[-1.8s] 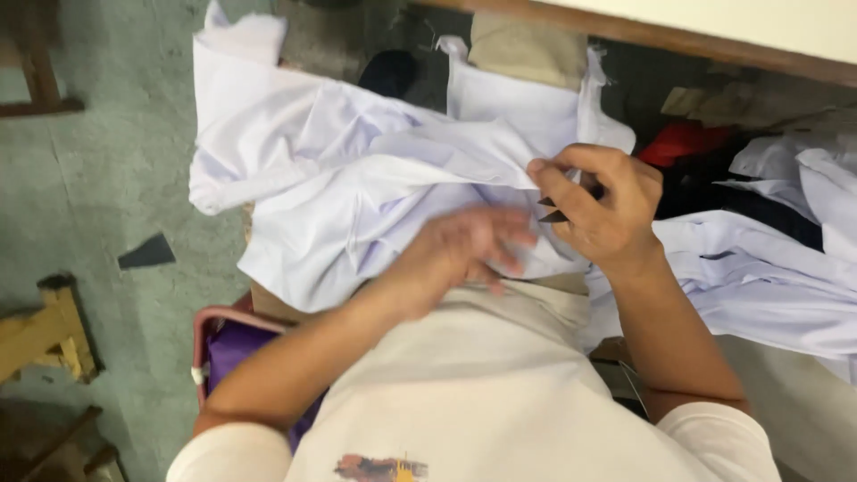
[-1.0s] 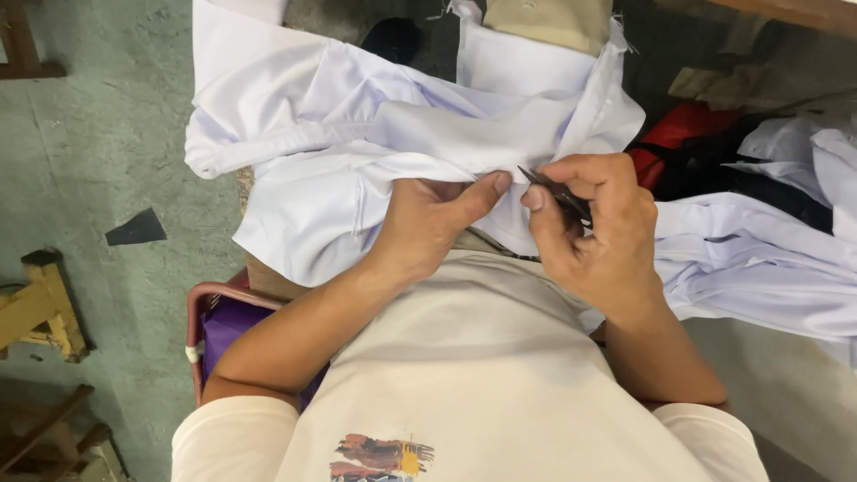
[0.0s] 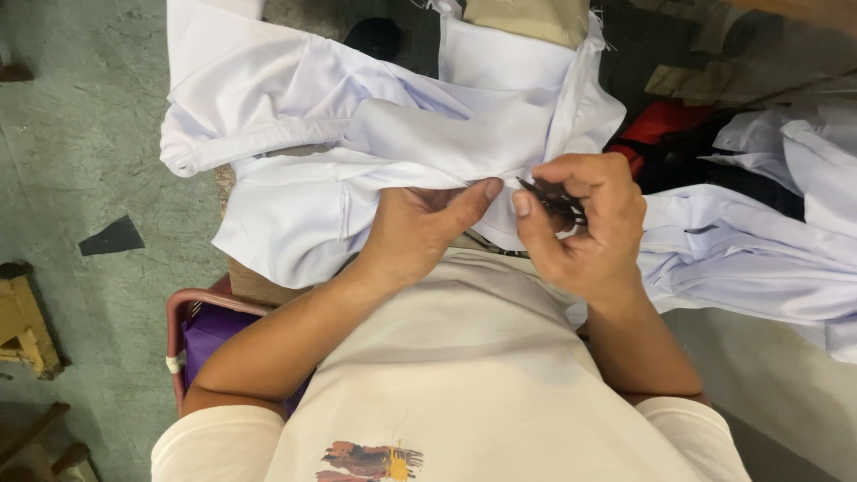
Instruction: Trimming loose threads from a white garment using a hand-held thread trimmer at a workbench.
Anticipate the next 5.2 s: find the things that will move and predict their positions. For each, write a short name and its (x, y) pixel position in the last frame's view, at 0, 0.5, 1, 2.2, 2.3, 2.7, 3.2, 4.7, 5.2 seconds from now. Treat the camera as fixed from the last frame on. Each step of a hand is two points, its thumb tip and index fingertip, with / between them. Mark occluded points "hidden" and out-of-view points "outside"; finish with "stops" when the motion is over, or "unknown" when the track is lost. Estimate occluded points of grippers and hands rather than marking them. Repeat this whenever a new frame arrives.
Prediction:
white garment: (395, 145) (393, 152) (411, 135) (477, 166) (439, 104) (392, 103) (389, 96) (430, 93) (463, 114)
black thread snips: (553, 202) (576, 211) (660, 219) (747, 275) (756, 215) hidden hidden hidden hidden
left hand: (495, 193)/(490, 139) (478, 179)/(472, 203) (557, 265)/(543, 225) (624, 94)/(636, 60) (589, 152)/(596, 112) (489, 149)/(479, 154) (497, 153)/(495, 141) (495, 202)/(505, 156) (453, 84)/(453, 81)
right hand: (519, 193)/(545, 171) (534, 201)/(547, 197) (611, 207)/(624, 209) (653, 258)/(655, 263) (671, 221)/(665, 230) (649, 105)/(637, 115) (748, 118)/(761, 85) (675, 205)/(674, 185) unknown

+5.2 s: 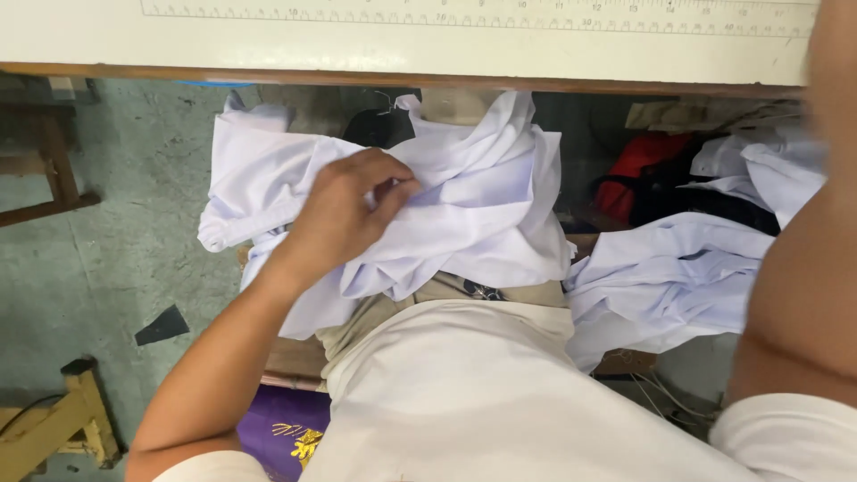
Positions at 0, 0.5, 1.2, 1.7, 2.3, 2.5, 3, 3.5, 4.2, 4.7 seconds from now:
white garment: (422, 208) (385, 228) (391, 240) (385, 233) (376, 259) (379, 249) (372, 213) (401, 256) (546, 207) (790, 309)
left hand: (409, 187)/(410, 184) (325, 284)/(333, 276) (279, 272)/(269, 276) (283, 296)/(250, 261) (372, 186)/(375, 204) (372, 205)/(355, 201) (277, 278)/(275, 250) (416, 237)/(420, 229) (496, 234)/(478, 226) outside/(850, 439)

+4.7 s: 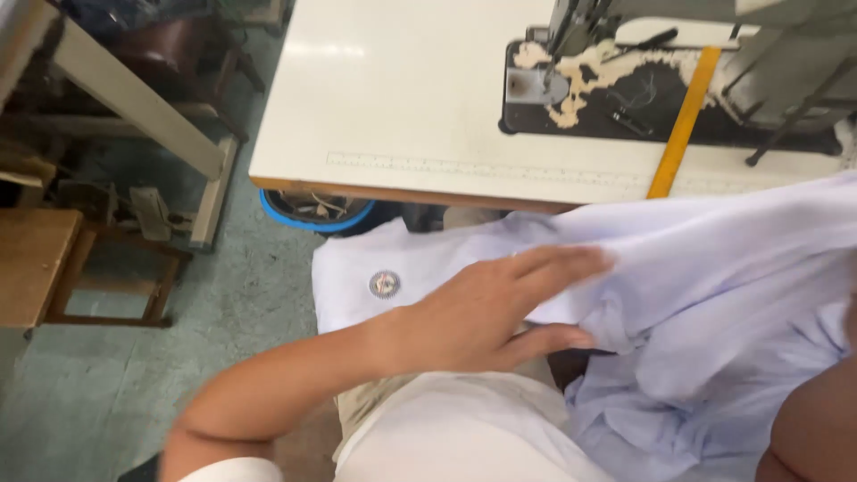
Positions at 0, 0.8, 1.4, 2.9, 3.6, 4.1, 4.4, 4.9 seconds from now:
white garment: (623, 268) (443, 297) (440, 296) (416, 264) (398, 268) stops
black thread snips: (632, 123) (632, 123) hidden (614, 184) (495, 275) (496, 276) (498, 277) (489, 271)
left hand: (581, 342)/(608, 260) (451, 286)/(437, 266) (463, 249)/(464, 244) (454, 244)/(451, 241) (460, 249)/(457, 248) (465, 256)/(464, 252) stops
right hand: (775, 264)/(829, 221) (447, 272)/(449, 266) (489, 251)/(484, 256) (595, 166)/(609, 163) (481, 264)/(483, 252) (482, 263)/(481, 253) stops

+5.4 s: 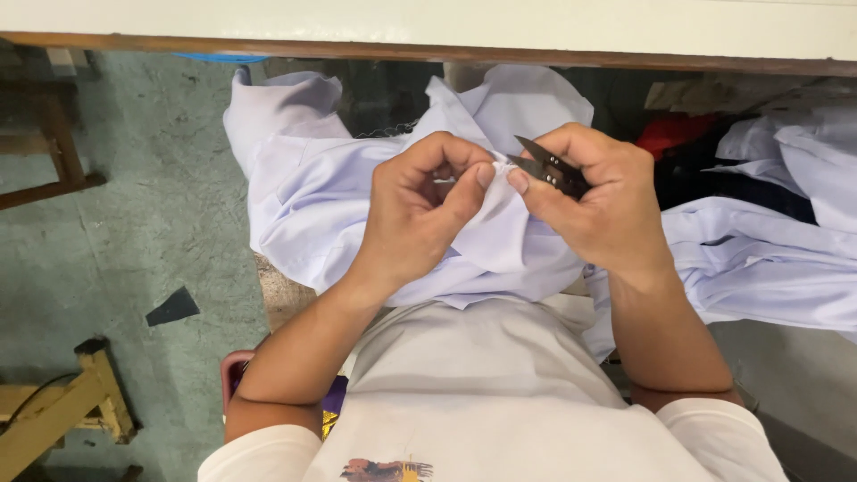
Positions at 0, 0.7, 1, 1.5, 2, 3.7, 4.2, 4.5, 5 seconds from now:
white garment: (402, 201) (380, 188) (390, 198) (390, 195) (387, 197) (345, 225) (304, 262) (315, 256) (432, 265)
black thread snips: (550, 167) (560, 178) (539, 188) (536, 188) (540, 180) (573, 149) (587, 160) (595, 167) (610, 178)
left hand: (487, 169)/(485, 180) (497, 156)/(496, 156) (502, 167)/(498, 157) (502, 168)/(498, 165) (484, 165)/(483, 167) (474, 230)/(481, 207) (463, 278)/(466, 253) (477, 255)/(492, 240) (467, 170)/(465, 156)
right hand: (512, 173)/(527, 175) (531, 175)/(547, 134) (522, 178)/(523, 150) (524, 178)/(522, 152) (515, 171)/(507, 149) (517, 178)/(515, 122) unknown

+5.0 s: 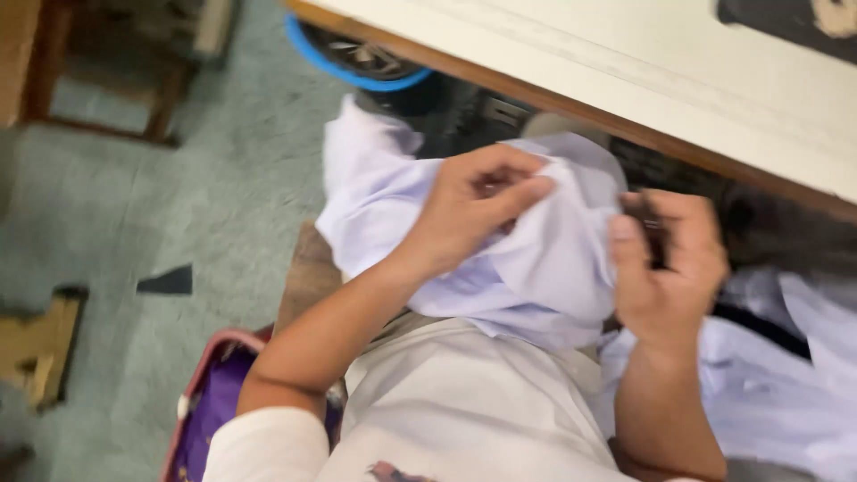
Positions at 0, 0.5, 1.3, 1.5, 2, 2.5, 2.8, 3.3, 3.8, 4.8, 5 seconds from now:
white garment: (489, 254) (495, 228) (494, 209) (493, 211) (496, 209) (496, 203) (497, 206) (494, 207) (498, 207) (500, 238) (510, 232)
black thread snips: (649, 228) (583, 222) (573, 218) (572, 218) (572, 219) (565, 222) (572, 223) (584, 227) (570, 228) (653, 218) (649, 212)
left hand: (546, 182)/(545, 175) (543, 196)/(546, 177) (545, 199)/(551, 184) (544, 200)/(549, 187) (543, 201)/(548, 186) (543, 204)/(549, 195) (543, 205)/(548, 197) (532, 207)/(537, 198) (534, 211)/(541, 205) (555, 202)/(559, 203) (576, 201)/(578, 205)
right hand: (624, 213)/(640, 197) (570, 207)/(574, 185) (563, 206)/(573, 184) (560, 205)/(570, 185) (563, 207)/(573, 187) (561, 211)/(561, 192) (562, 214)/(568, 196) (576, 210)/(572, 193) (559, 215)/(563, 197) (628, 205)/(621, 192) (635, 206)/(637, 196)

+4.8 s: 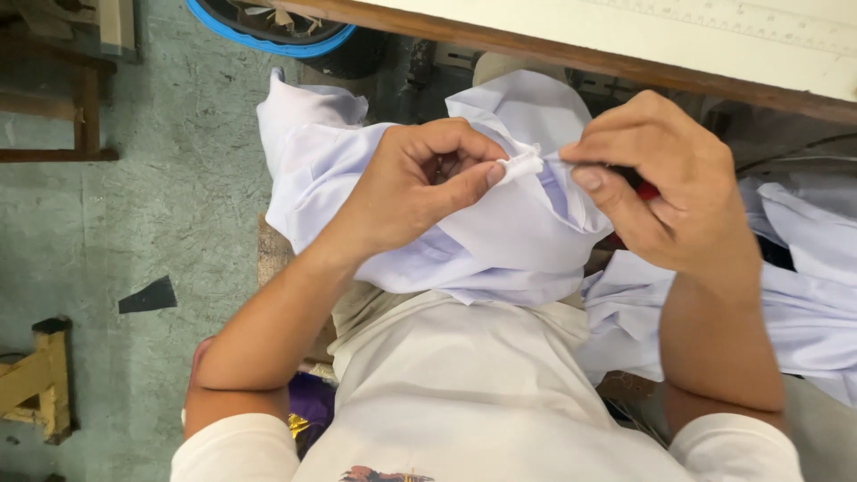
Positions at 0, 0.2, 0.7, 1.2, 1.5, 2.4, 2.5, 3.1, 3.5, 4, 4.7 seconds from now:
white garment: (449, 221) (458, 213) (455, 219) (434, 186) (442, 212) (442, 205) (444, 205) (443, 204) (444, 205) (444, 208) (437, 189)
black thread snips: (609, 171) (605, 166) (587, 168) (610, 200) (589, 175) (570, 190) (564, 189) (566, 193) (564, 192) (553, 269) (604, 215)
left hand: (501, 171)/(507, 171) (523, 167)/(527, 170) (536, 187)/(537, 178) (475, 165)/(497, 187) (505, 179)/(498, 181) (514, 159)/(520, 170) (517, 161)/(523, 171) (517, 158)/(525, 175) (519, 160)/(524, 178) (517, 159)/(515, 177) (540, 225)/(543, 194)
right hand: (581, 162)/(571, 148) (588, 161)/(589, 150) (572, 167)/(577, 162) (547, 195)/(560, 171) (527, 177)/(540, 145) (551, 185)/(565, 165) (550, 186)/(558, 169) (552, 186)/(558, 172) (548, 187)/(556, 173) (538, 260)/(550, 243) (555, 203)/(574, 212)

